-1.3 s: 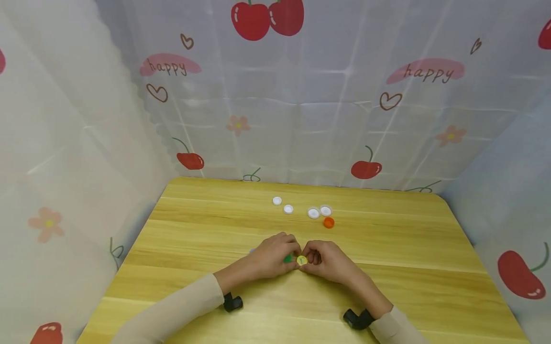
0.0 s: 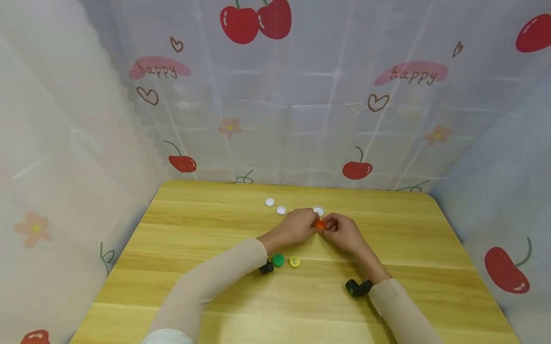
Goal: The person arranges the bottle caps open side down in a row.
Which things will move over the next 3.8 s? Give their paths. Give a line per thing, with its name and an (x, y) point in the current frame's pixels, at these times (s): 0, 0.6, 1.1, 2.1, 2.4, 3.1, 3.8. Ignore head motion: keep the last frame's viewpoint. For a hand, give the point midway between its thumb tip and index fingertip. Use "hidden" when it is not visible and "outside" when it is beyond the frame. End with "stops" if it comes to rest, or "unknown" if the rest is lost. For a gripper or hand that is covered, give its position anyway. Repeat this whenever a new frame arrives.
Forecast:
orange bottle cap: (320, 225) (317, 226) (306, 230) (299, 237) (299, 238) (294, 245) (297, 247)
left hand: (319, 227) (317, 227) (306, 233) (297, 241) (296, 243) (292, 247) (295, 249)
right hand: (323, 227) (320, 229) (311, 232) (304, 239) (303, 241) (303, 242) (301, 247)

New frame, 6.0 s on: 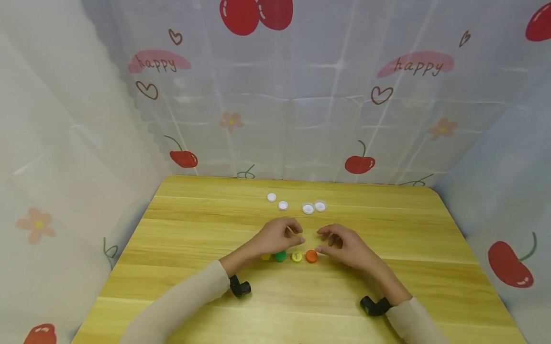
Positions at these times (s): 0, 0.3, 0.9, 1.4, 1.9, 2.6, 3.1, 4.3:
large white bottle cap: (308, 208) (308, 208) (308, 209) (309, 209) (307, 214) (307, 224) (306, 231) (300, 230)
left hand: (306, 236) (307, 210) (308, 209) (309, 209) (306, 215) (304, 227) (300, 234) (295, 233)
right hand: (319, 241) (320, 214) (313, 209) (314, 210) (311, 215) (312, 226) (312, 233) (309, 233)

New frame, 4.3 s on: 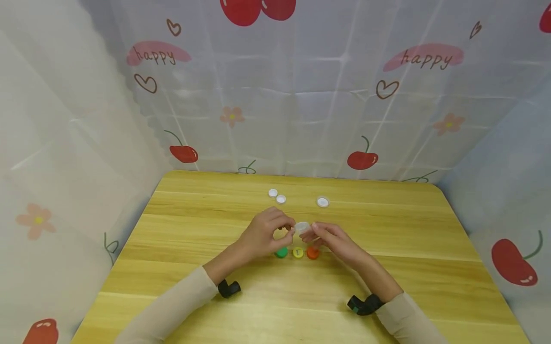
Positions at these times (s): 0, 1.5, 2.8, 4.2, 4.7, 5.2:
large white bottle cap: (302, 227) (316, 243) (331, 253) stops
large white bottle cap: (323, 202) (323, 202) (323, 202) (322, 208) (313, 216) (310, 224)
left hand: (296, 231) (316, 245) (330, 221) (323, 209) (313, 218) (307, 223)
right hand: (310, 230) (319, 247) (337, 229) (325, 210) (318, 218) (316, 227)

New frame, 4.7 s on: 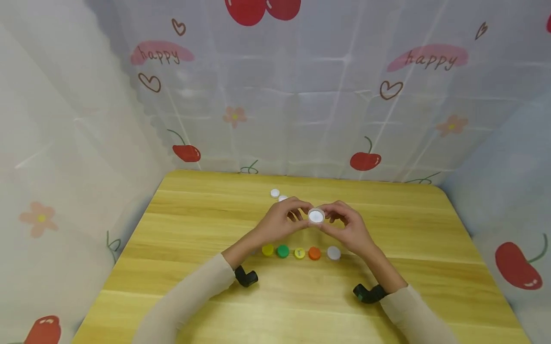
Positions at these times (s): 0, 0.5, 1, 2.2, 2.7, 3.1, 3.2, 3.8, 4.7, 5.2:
large white bottle cap: (316, 216) (312, 224) (308, 230) (302, 230) (307, 234) (312, 238) (318, 241) (352, 254) stops
left hand: (316, 218) (310, 224) (302, 232) (297, 230) (304, 235) (311, 241) (316, 245) (351, 255) (351, 255) (303, 214)
right hand: (321, 218) (319, 227) (313, 233) (309, 234) (312, 236) (316, 243) (322, 247) (355, 257) (355, 254) (325, 225)

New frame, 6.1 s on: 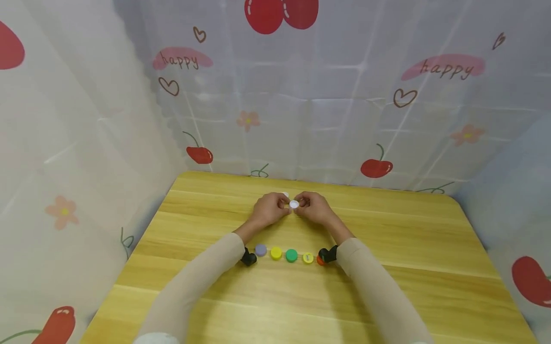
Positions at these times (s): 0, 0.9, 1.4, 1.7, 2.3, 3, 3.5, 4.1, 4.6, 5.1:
small white printed bottle cap: (294, 204) (293, 207) (304, 212) (312, 220) (312, 229) (311, 229) (311, 235) (320, 231) (327, 238) (371, 253)
left hand: (293, 207) (294, 209) (303, 214) (311, 221) (308, 229) (307, 229) (309, 238) (317, 235) (328, 241) (370, 254)
right hand: (297, 205) (295, 210) (308, 215) (317, 223) (317, 232) (318, 231) (318, 238) (324, 234) (332, 244) (373, 258)

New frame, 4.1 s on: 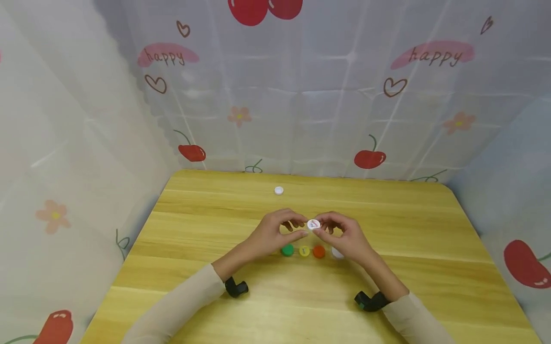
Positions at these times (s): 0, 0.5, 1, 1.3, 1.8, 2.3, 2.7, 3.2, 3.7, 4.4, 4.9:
small white printed bottle cap: (313, 225) (321, 232) (364, 245) (378, 253) stops
small white bottle cap: (279, 190) (279, 190) (279, 190) (279, 190) (279, 190) (279, 190) (279, 191) (279, 192) (280, 193) (290, 196) (304, 213)
left hand: (310, 229) (321, 235) (364, 246) (377, 253) (376, 253) (352, 236) (287, 196) (280, 192) (282, 194) (292, 199) (303, 217)
right hand: (317, 228) (326, 237) (367, 249) (379, 255) (378, 254) (357, 238) (308, 211) (284, 194) (285, 194) (295, 199) (309, 218)

